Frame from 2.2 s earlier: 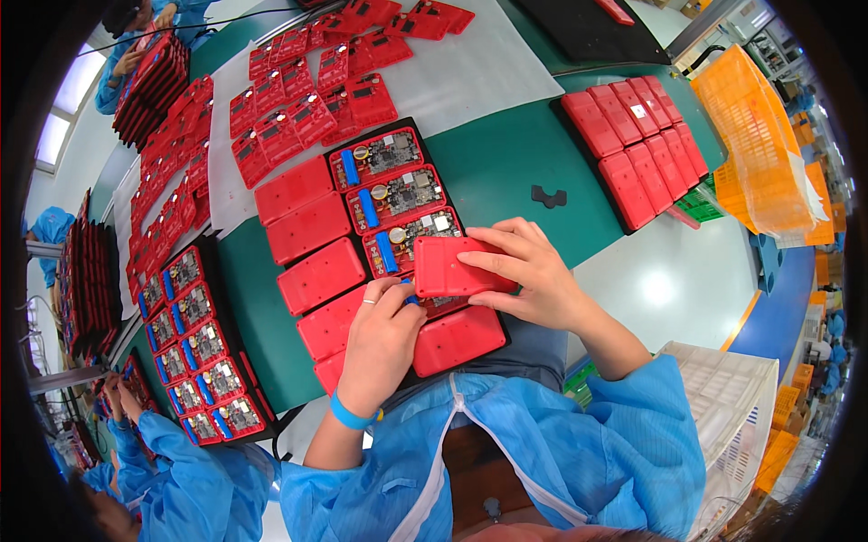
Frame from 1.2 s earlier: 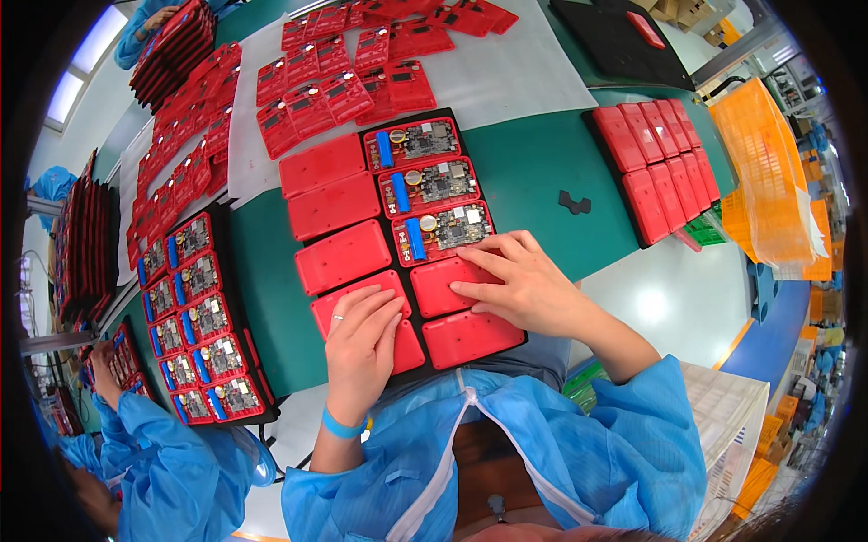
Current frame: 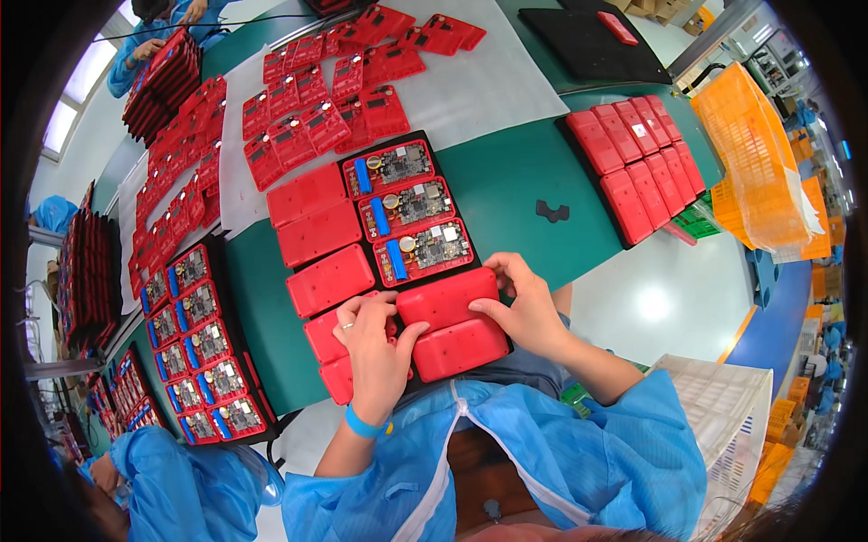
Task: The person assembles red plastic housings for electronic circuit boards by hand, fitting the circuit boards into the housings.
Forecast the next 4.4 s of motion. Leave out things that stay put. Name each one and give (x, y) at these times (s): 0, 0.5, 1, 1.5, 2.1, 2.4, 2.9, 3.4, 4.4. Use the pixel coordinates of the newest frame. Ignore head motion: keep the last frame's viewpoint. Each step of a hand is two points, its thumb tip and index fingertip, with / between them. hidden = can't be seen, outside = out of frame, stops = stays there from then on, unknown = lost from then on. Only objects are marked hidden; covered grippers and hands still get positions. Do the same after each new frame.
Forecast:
red housing with circuit board: hidden (444, 315) (441, 315) (438, 315) (442, 303) (451, 296) stops
small flat black pry tool: (552, 213) (552, 213) (552, 213) (552, 213) (552, 213) (552, 213) (554, 234) hidden hidden
left hand: (420, 329)/(397, 309) (410, 328)/(406, 301) (399, 316)/(400, 292) (416, 334)/(409, 300) (427, 326)/(419, 285) (441, 307)/(444, 285) stops
right hand: (475, 303)/(484, 260) (477, 304)/(471, 278) (475, 313)/(465, 276) (474, 312)/(461, 288) (473, 303)/(466, 280) (521, 242)/(527, 222) (551, 238)/(558, 234) (508, 290)/(513, 276) (484, 301)/(479, 279)

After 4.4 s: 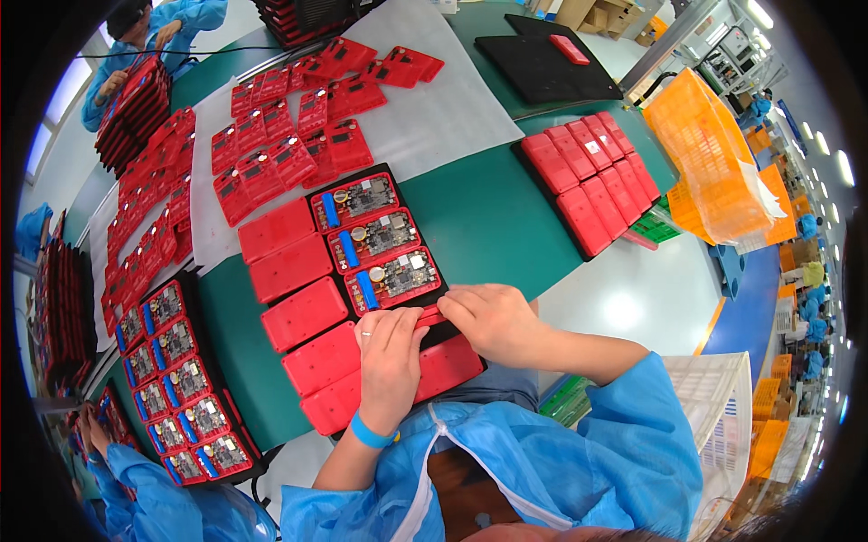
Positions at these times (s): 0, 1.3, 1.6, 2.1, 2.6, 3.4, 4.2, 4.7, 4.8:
red plastic housing cover: (425, 314) (417, 324) stops
red plastic housing cover: (393, 73) (393, 73) (393, 73) (397, 72) (388, 222) (451, 247) (377, 275) (381, 281) (382, 282)
left hand: (419, 330)/(419, 312) (424, 350)/(421, 334) (420, 354)/(427, 334) (425, 352)/(433, 334) (359, 320)/(342, 282) (399, 347)/(399, 320) (353, 348)/(360, 315) (344, 335)/(344, 305) (351, 323)/(347, 295)
right hand: (454, 323)/(448, 302) (483, 225)/(476, 209) (472, 199)/(466, 185) (407, 91)/(418, 62) (439, 248)/(420, 167) (440, 297)/(442, 204) (409, 302)/(382, 276) (418, 305)/(391, 290) (419, 302)/(391, 291)

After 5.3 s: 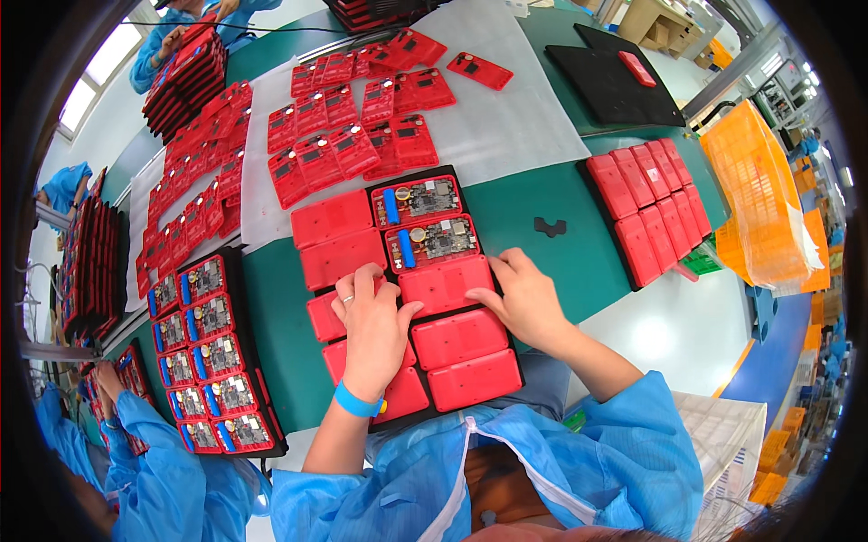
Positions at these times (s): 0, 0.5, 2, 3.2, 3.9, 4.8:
red housing with circuit board: hidden (448, 300) (445, 298) (462, 289) (463, 292) hidden
small flat black pry tool: (549, 228) (549, 228) (549, 228) (549, 209) hidden hidden
left hand: (415, 309)/(397, 298) (418, 311)/(401, 277) (413, 314)/(410, 291) (451, 295)/(456, 274) (454, 298)/(457, 276) (449, 294)/(442, 282)
right hand: (472, 293)/(490, 265) (472, 295)/(472, 260) (475, 294)/(470, 272) (546, 214)/(548, 207) (490, 295)/(484, 271) (468, 298)/(457, 283)

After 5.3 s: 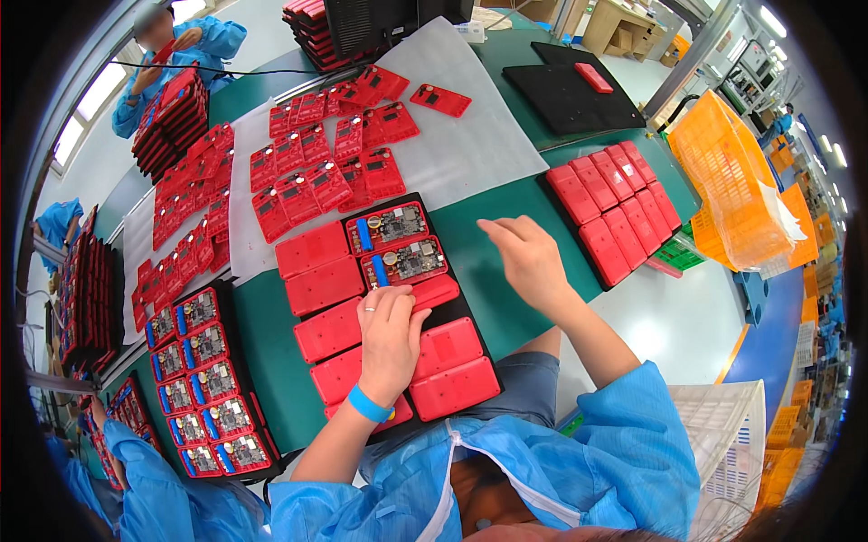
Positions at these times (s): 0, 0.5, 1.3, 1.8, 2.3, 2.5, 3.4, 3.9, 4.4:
red plastic housing cover: (441, 100) (441, 100) (397, 200) (420, 297) (463, 251) (433, 230) (402, 263) (404, 251) (415, 240)
left hand: (424, 314)/(414, 302) (420, 328)/(423, 318) (338, 315)/(332, 289) (376, 324)/(381, 298) (412, 337)/(418, 314) (361, 327)/(369, 312) (344, 289)/(346, 276) (349, 281)/(352, 268) (385, 288)/(387, 274)
right hand: (500, 244)/(484, 222) (492, 212)/(488, 194) (435, 224)/(434, 149) (440, 341)/(429, 240) (464, 305)/(440, 237) (453, 270)/(442, 207) (435, 281)/(413, 265) (433, 274)/(411, 245) (442, 268)/(423, 236)

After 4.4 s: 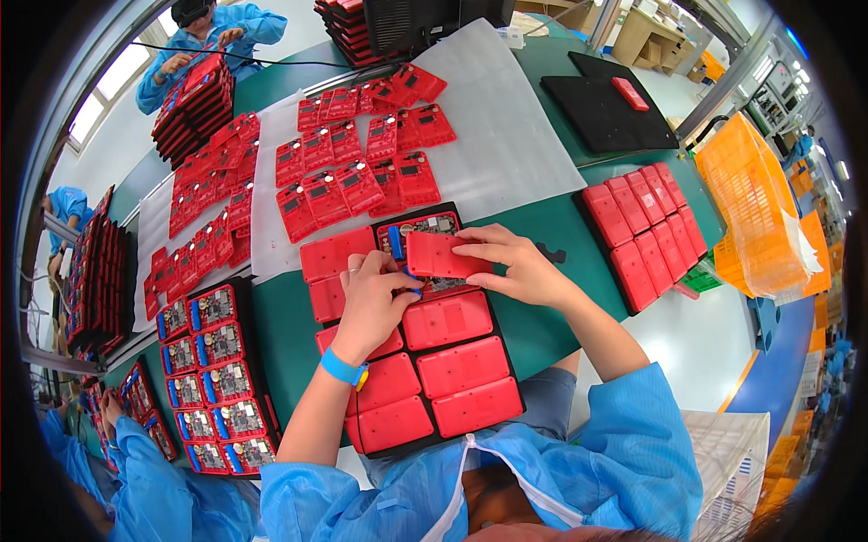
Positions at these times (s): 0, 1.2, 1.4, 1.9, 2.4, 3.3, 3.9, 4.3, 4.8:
red plastic housing cover: (449, 255) (461, 256) (463, 256) (433, 276) (433, 277) (434, 276) (435, 286) (436, 287) (425, 291)
left hand: (411, 299)/(414, 284) (417, 297)/(422, 287) (415, 295)/(417, 286) (354, 296)/(361, 285) (389, 290)/(388, 272) (406, 288)/(384, 269) (401, 302)/(395, 276) (399, 300)/(395, 280) (385, 277)/(399, 270)
right hand: (472, 283)/(455, 249) (483, 283)/(468, 249) (485, 285)/(470, 250) (458, 295)/(442, 273) (466, 295)/(446, 276) (463, 281)/(471, 258) (468, 287)/(461, 261) (470, 286)/(465, 264) (459, 297)/(445, 274)

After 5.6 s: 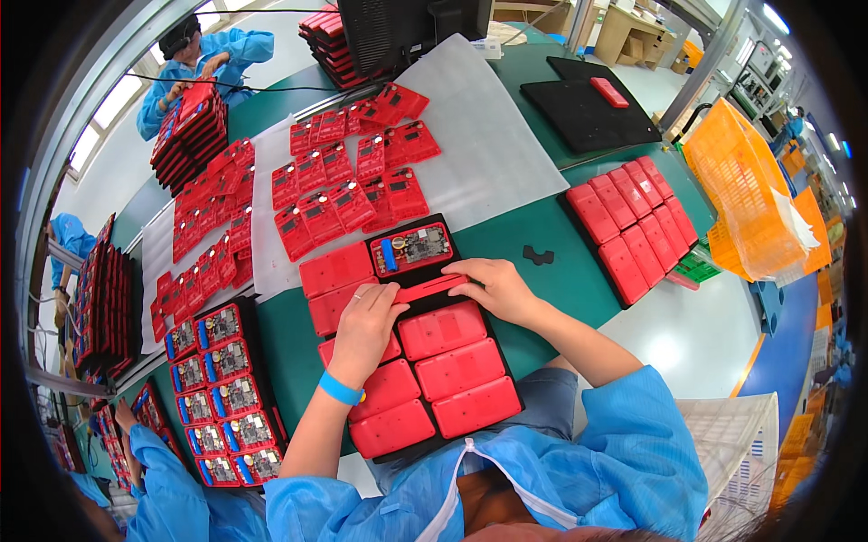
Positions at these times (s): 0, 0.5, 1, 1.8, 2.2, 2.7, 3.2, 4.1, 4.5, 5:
small flat black pry tool: (537, 256) (537, 256) (539, 254) hidden hidden hidden hidden hidden (527, 232) (513, 218)
left hand: (402, 306)/(396, 285) (432, 297)/(422, 270) (440, 285)/(440, 272) (445, 288)/(442, 275) (444, 288)/(442, 277) (445, 289)/(439, 278) (443, 287)/(433, 278) (441, 287)/(425, 279) (440, 300)/(433, 281) (431, 302)/(442, 280)
right hand: (454, 291)/(446, 269) (457, 284)/(451, 266) (536, 265)/(545, 248) (468, 286)/(465, 276) (472, 292)/(456, 266) (462, 292)/(461, 282) (459, 287)/(447, 273) (465, 278)/(453, 255) (520, 242)/(512, 229) (511, 231)/(505, 219)

